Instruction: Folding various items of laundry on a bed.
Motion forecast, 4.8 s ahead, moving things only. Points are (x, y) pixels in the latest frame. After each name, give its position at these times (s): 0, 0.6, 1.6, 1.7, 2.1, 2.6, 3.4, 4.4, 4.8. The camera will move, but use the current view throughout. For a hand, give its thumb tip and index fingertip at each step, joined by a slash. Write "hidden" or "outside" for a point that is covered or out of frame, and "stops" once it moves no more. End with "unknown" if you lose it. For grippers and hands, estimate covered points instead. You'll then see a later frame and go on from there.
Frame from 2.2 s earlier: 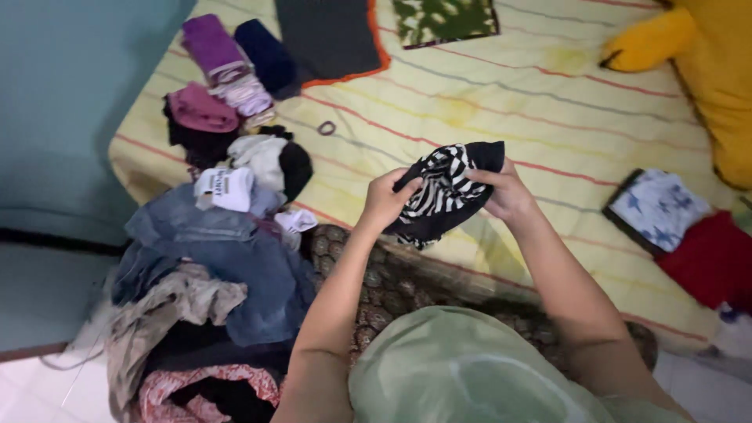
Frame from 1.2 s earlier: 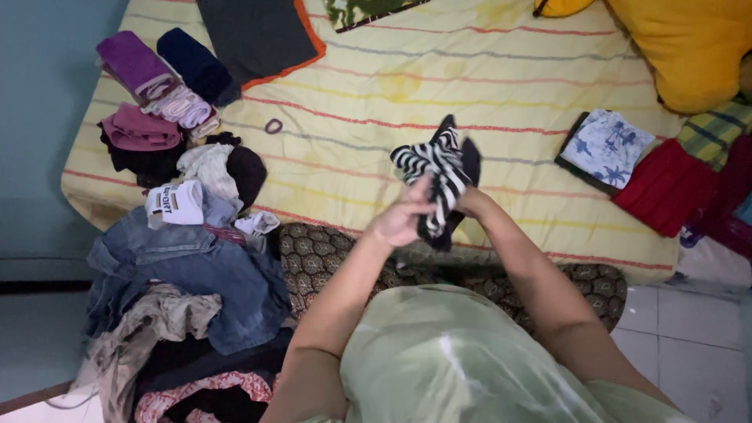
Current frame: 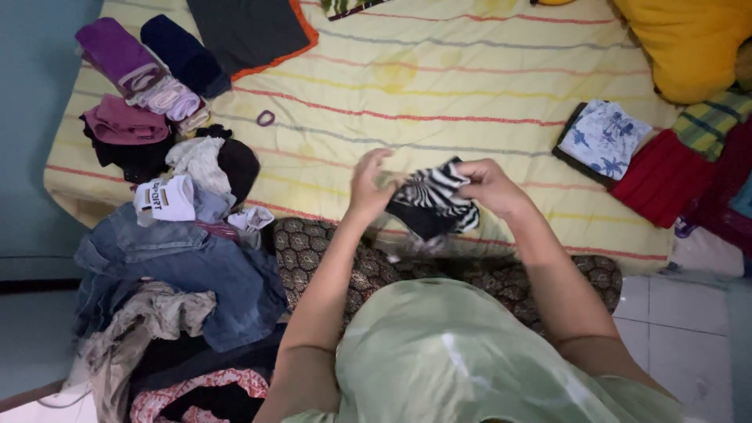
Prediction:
black and white striped polo shirt: (435, 202) (438, 208) (430, 183) (427, 181) (444, 199) (431, 185) (432, 218) (414, 194) (424, 186)
left hand: (388, 182)/(381, 151) (438, 185)/(434, 179) (407, 194)/(396, 167) (408, 194)/(391, 162) (408, 175)/(398, 166) (368, 154)/(375, 148) (439, 197)/(447, 184) (340, 154)/(331, 151) (339, 150)/(336, 141)
right hand: (456, 194)/(441, 178) (466, 188)/(448, 184) (487, 203)/(476, 194) (484, 207)/(474, 199) (523, 210)/(510, 212) (497, 200)/(489, 192) (462, 188)/(459, 169) (503, 188)/(487, 185) (507, 179)/(514, 171)

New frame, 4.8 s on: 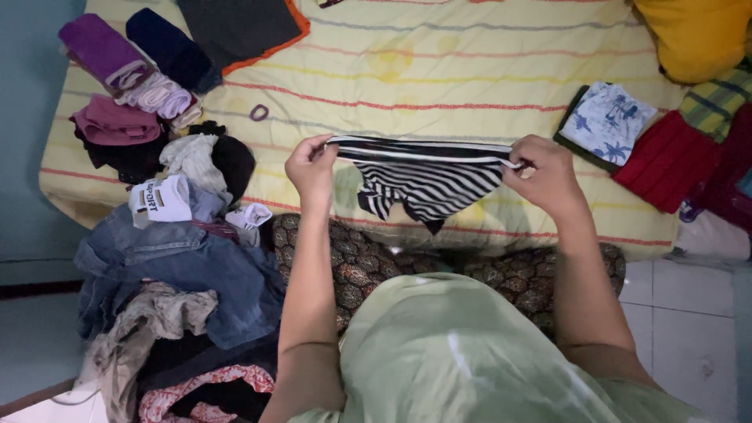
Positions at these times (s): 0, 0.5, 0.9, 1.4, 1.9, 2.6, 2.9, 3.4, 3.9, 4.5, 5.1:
black and white striped polo shirt: (421, 179) (439, 163) (449, 163) (443, 151) (442, 153) (445, 147) (444, 147) (436, 146) (440, 149) (438, 154) (443, 154)
left hand: (332, 143)/(329, 134) (317, 138)/(332, 127) (374, 132)/(377, 121) (392, 185)/(388, 160) (396, 181)/(384, 179) (448, 202)/(438, 174) (425, 179)/(423, 173) (393, 152)/(408, 147) (408, 158)/(429, 159) (408, 164)/(401, 171) (392, 179)/(389, 178)
right hand: (506, 170)/(513, 161) (558, 150)/(545, 147) (546, 120)/(544, 109) (451, 200)/(456, 176) (455, 209)/(461, 193) (442, 187)/(442, 186) (441, 194)/(433, 181) (425, 223)/(416, 217) (434, 193)/(426, 184) (451, 185)/(443, 172) (505, 161)/(512, 150)

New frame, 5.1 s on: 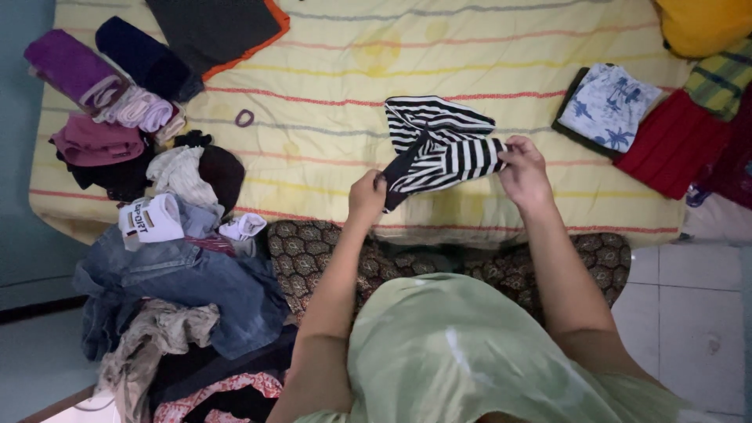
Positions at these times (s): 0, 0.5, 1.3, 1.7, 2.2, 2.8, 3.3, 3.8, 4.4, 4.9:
black and white striped polo shirt: (435, 150) (435, 139) (439, 147) (442, 158) (449, 168) (455, 182) (414, 154) (397, 150) (398, 160) (400, 160)
left hand: (383, 180)/(380, 178) (414, 163)/(411, 156) (421, 162)/(424, 153) (473, 214)/(476, 196) (468, 207)/(476, 204) (484, 207)/(492, 199) (362, 146)/(390, 135) (332, 147)/(353, 130) (399, 175)/(410, 172) (361, 165)/(377, 158)
right hand: (499, 154)/(506, 142) (431, 190)/(427, 172) (433, 191)/(428, 189) (451, 188)/(441, 190) (435, 203)/(436, 207) (459, 182)/(443, 174) (453, 170)/(444, 162) (491, 150)/(495, 131) (466, 154)/(461, 151) (480, 159)/(489, 144)

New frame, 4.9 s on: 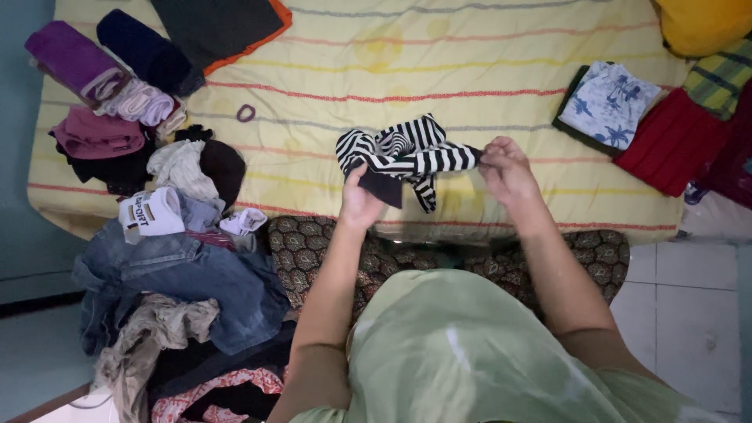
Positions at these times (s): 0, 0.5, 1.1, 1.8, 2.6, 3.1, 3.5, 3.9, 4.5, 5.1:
black and white striped polo shirt: (404, 157) (406, 162) (392, 155) (391, 156) (390, 156) (404, 167) (403, 167) (420, 160) (424, 164) (421, 167)
left hand: (365, 162)/(381, 156) (398, 168)/(375, 166) (431, 170)/(432, 163) (414, 167)/(414, 161) (403, 162)/(403, 157) (364, 181)/(345, 165) (370, 190)/(365, 161) (431, 195)/(426, 174) (394, 184)/(382, 188) (389, 182)/(393, 174)
right hand: (484, 158)/(493, 142) (476, 163)/(481, 145) (442, 176)/(449, 160) (434, 191)/(433, 181) (427, 201)/(423, 178) (473, 172)/(476, 161) (439, 196)/(440, 170) (435, 193)/(430, 168) (422, 210)/(412, 198) (433, 207)/(432, 180)

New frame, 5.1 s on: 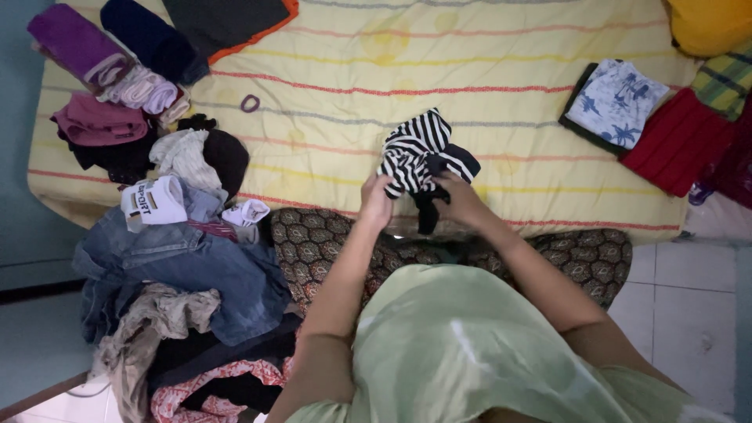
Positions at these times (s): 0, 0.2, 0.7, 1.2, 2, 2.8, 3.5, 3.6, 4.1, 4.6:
black and white striped polo shirt: (423, 162) (420, 161) (423, 164) (425, 159) (430, 165) (416, 164) (426, 159) (425, 161) (453, 172) (444, 155)
left hand: (391, 177)/(394, 169) (375, 171)/(382, 159) (357, 169)/(363, 161) (380, 177)/(364, 152) (386, 197)/(380, 173) (394, 176)/(383, 147) (373, 145)/(377, 141) (366, 142)/(364, 130) (373, 129)/(387, 129) (414, 174)/(409, 152)
right hand: (434, 203)/(434, 176) (450, 176)/(447, 165) (474, 163)/(471, 151) (479, 163)/(476, 147) (481, 164)/(474, 144) (460, 197)/(457, 187) (477, 194)/(491, 178) (481, 201)/(493, 178) (567, 139)/(563, 127) (476, 164)/(480, 137)

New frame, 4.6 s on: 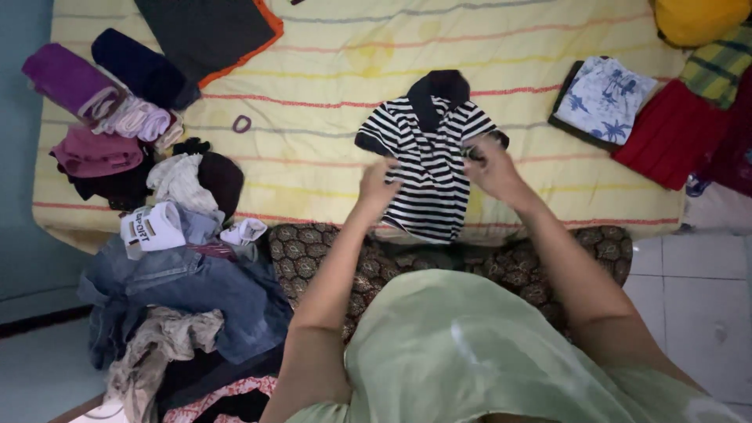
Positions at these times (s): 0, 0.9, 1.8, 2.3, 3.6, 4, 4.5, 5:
black and white striped polo shirt: (430, 162) (427, 152) (432, 141) (425, 134) (436, 67) (432, 83) (432, 122) (430, 137)
left hand: (403, 182)/(396, 162) (433, 202)/(424, 195) (361, 153)/(366, 148) (342, 151)/(335, 143) (326, 59)/(333, 41) (353, 145)/(358, 135) (368, 190)/(372, 183) (376, 169)/(372, 175)
right hand: (462, 170)/(464, 143) (426, 204)/(427, 192) (503, 147)/(503, 141) (503, 163)/(507, 160) (577, 14)/(555, 9) (522, 121)/(513, 116) (503, 185)/(492, 178) (474, 196)/(477, 188)

